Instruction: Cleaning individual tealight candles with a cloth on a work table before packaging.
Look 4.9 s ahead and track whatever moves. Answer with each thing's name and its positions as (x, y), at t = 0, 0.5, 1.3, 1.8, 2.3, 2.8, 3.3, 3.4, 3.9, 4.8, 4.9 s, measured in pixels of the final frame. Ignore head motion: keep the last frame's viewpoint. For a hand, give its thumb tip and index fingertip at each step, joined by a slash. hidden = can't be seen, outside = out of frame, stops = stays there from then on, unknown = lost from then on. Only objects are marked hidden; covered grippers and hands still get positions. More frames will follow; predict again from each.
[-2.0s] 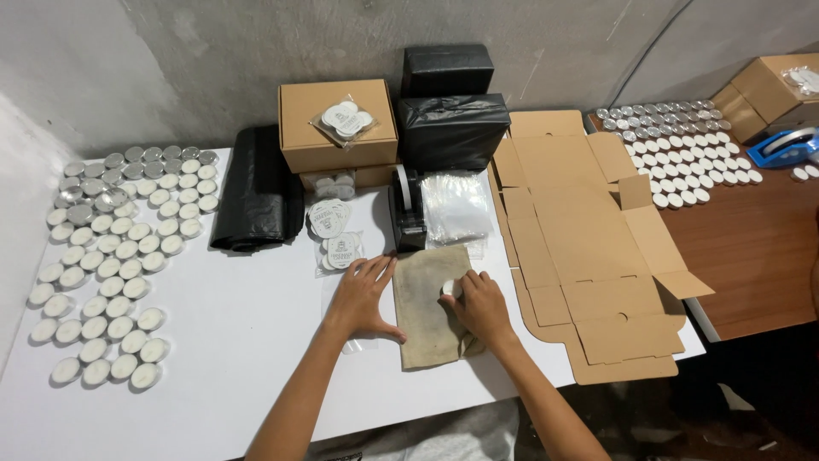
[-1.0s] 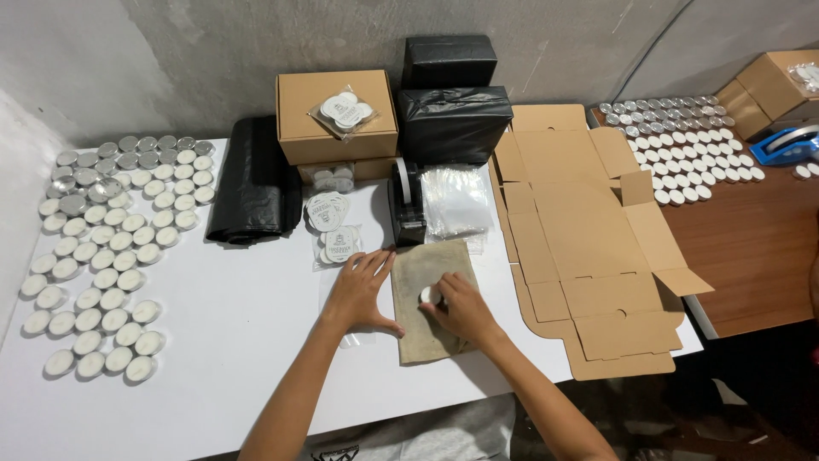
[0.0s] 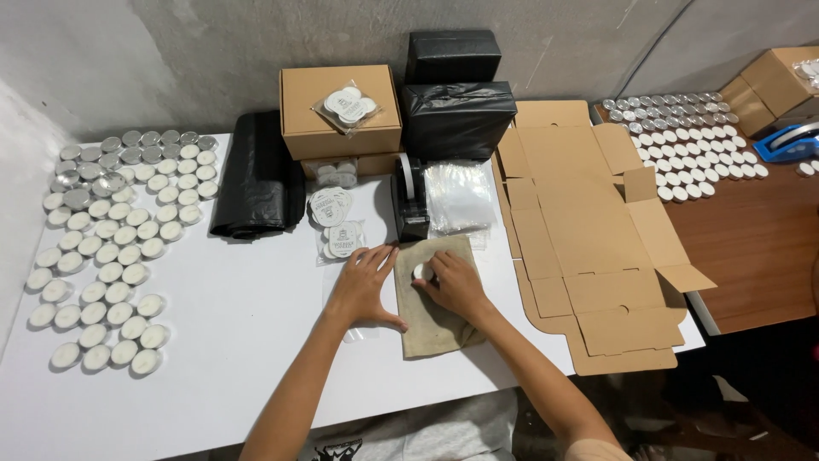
white tealight candle in metal cup: (424, 273) (437, 250) (441, 246) (446, 255) (437, 282) (431, 311) (451, 279) (464, 268) (458, 279) (436, 253) (445, 259)
right hand: (417, 280)/(430, 270) (429, 257)/(445, 250) (431, 252)/(447, 245) (437, 261)/(452, 255) (430, 293)/(442, 278) (423, 324)/(437, 306) (444, 286)/(458, 276) (457, 278)/(474, 271) (455, 291)/(459, 264) (430, 263)/(440, 249) (441, 270)/(445, 250)

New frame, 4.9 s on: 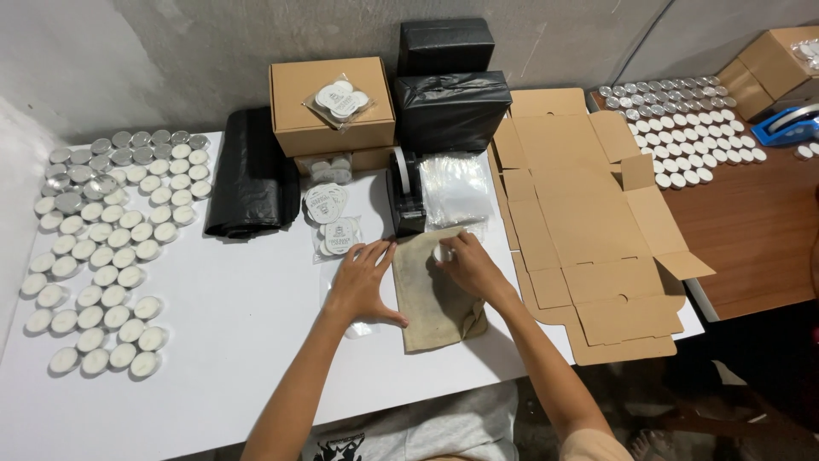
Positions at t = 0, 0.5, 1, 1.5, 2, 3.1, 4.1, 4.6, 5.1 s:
white tealight candle in metal cup: (444, 254) (445, 288) (436, 292) (421, 278) (424, 278) (415, 256) (416, 256) (442, 310) (423, 258)
right hand: (440, 264)/(444, 244) (441, 298)/(447, 284) (435, 303)/(436, 285) (417, 290)/(422, 276) (423, 290)/(423, 272) (414, 267)/(413, 251) (415, 264)/(416, 249) (443, 323)/(442, 304) (423, 265)/(428, 254)

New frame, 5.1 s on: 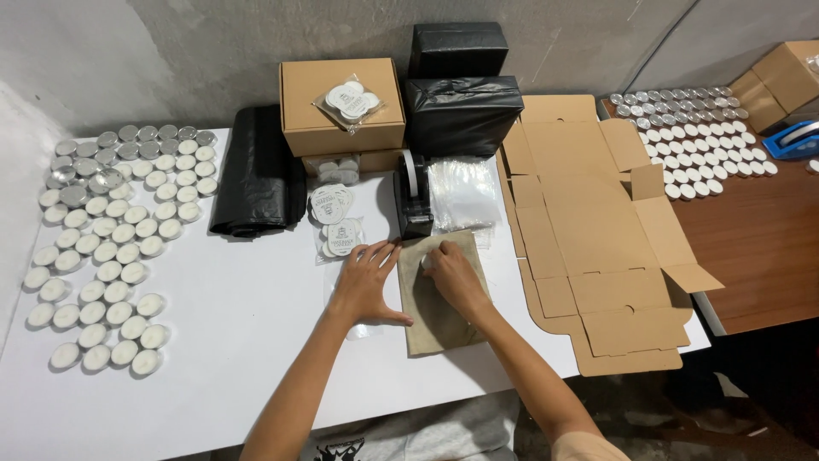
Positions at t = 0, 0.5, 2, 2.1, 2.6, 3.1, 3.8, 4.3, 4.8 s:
white tealight candle in metal cup: (429, 262) (449, 312) (447, 287) (444, 276) (453, 274) (460, 277) (447, 310) (429, 266) (439, 298)
right hand: (429, 270)/(434, 259) (447, 327)/(452, 305) (443, 297)/(450, 279) (440, 286)/(448, 271) (450, 285)/(457, 268) (459, 287)/(462, 273) (448, 323)/(452, 304) (427, 274)/(433, 261) (435, 311)/(436, 285)

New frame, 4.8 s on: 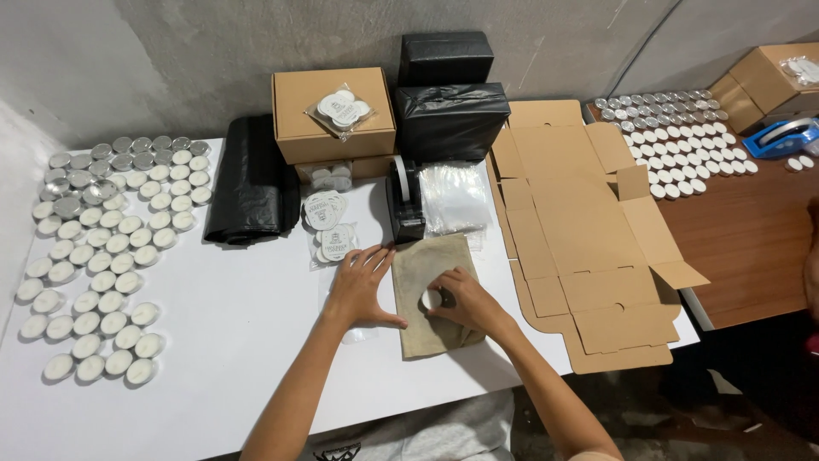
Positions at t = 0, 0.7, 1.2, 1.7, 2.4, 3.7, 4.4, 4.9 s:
white tealight candle in metal cup: (433, 300) (422, 278) (422, 271) (421, 272) (421, 273) (422, 270) (417, 276) (415, 288)
left hand: (411, 328)/(393, 254) (412, 328)/(394, 254) (411, 329)/(394, 254) (410, 327)/(394, 254) (409, 315)/(395, 254) (409, 314)/(394, 255) (409, 310)/(394, 257) (406, 317)/(395, 256)
right hand: (429, 313)/(430, 288) (417, 292)/(426, 275) (417, 282)/(421, 258) (417, 283)/(419, 260) (417, 282)/(421, 261) (418, 280)/(422, 262) (410, 285)/(416, 265) (410, 301)/(414, 279)

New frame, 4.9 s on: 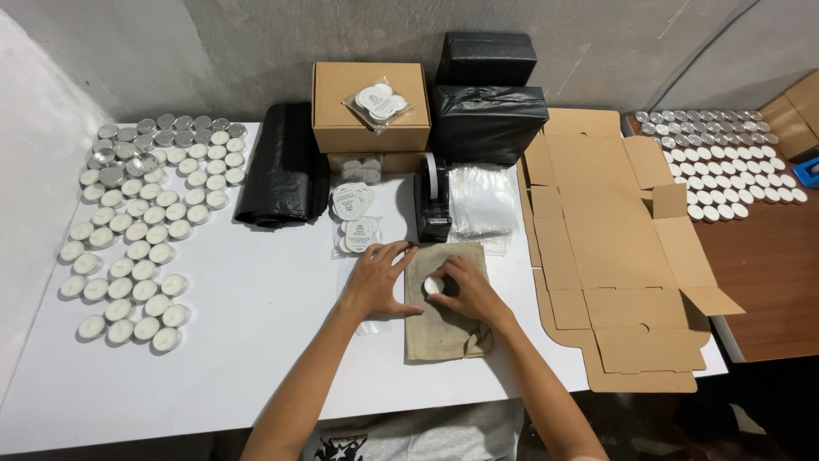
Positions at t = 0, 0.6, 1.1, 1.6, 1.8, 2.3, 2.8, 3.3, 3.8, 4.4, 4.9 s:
white tealight candle in metal cup: (434, 286) (440, 271) (438, 284) (437, 295) (435, 292) (435, 285) (435, 274) (433, 274) (435, 294) (431, 279) (433, 276)
right hand: (428, 297)/(434, 276) (437, 283)/(442, 265) (431, 296)/(440, 276) (431, 312)/(437, 289) (429, 308)/(436, 285) (429, 299)/(436, 279) (428, 286)/(436, 269) (425, 286)/(436, 270) (429, 311)/(435, 287) (425, 294)/(431, 272) (427, 291)/(431, 270)

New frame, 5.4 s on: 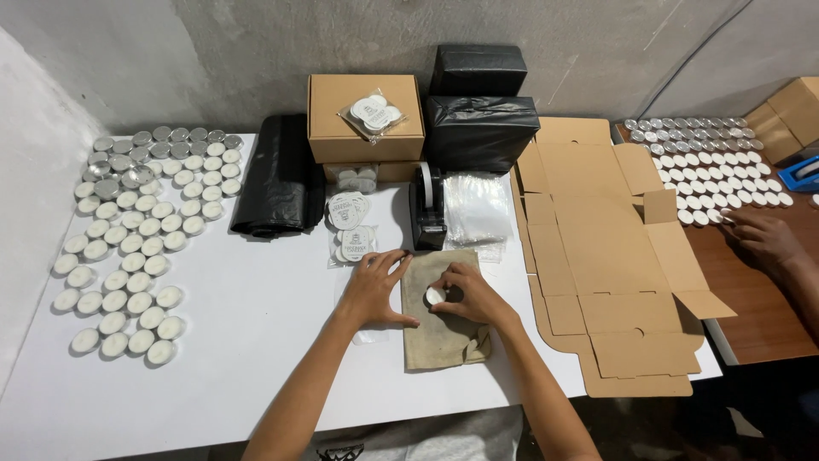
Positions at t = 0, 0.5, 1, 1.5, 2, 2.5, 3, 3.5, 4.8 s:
white tealight candle in metal cup: (435, 295) (444, 316) (432, 275) (449, 310) (438, 287) (447, 308) (440, 300) (435, 281) (436, 283)
right hand: (431, 311)/(435, 289) (447, 331)/(445, 310) (431, 286)/(438, 273) (447, 322)/(444, 301) (434, 294)/(437, 277) (443, 321)/(439, 297) (438, 310)/(441, 292) (432, 289)/(436, 272) (432, 294)/(437, 276)

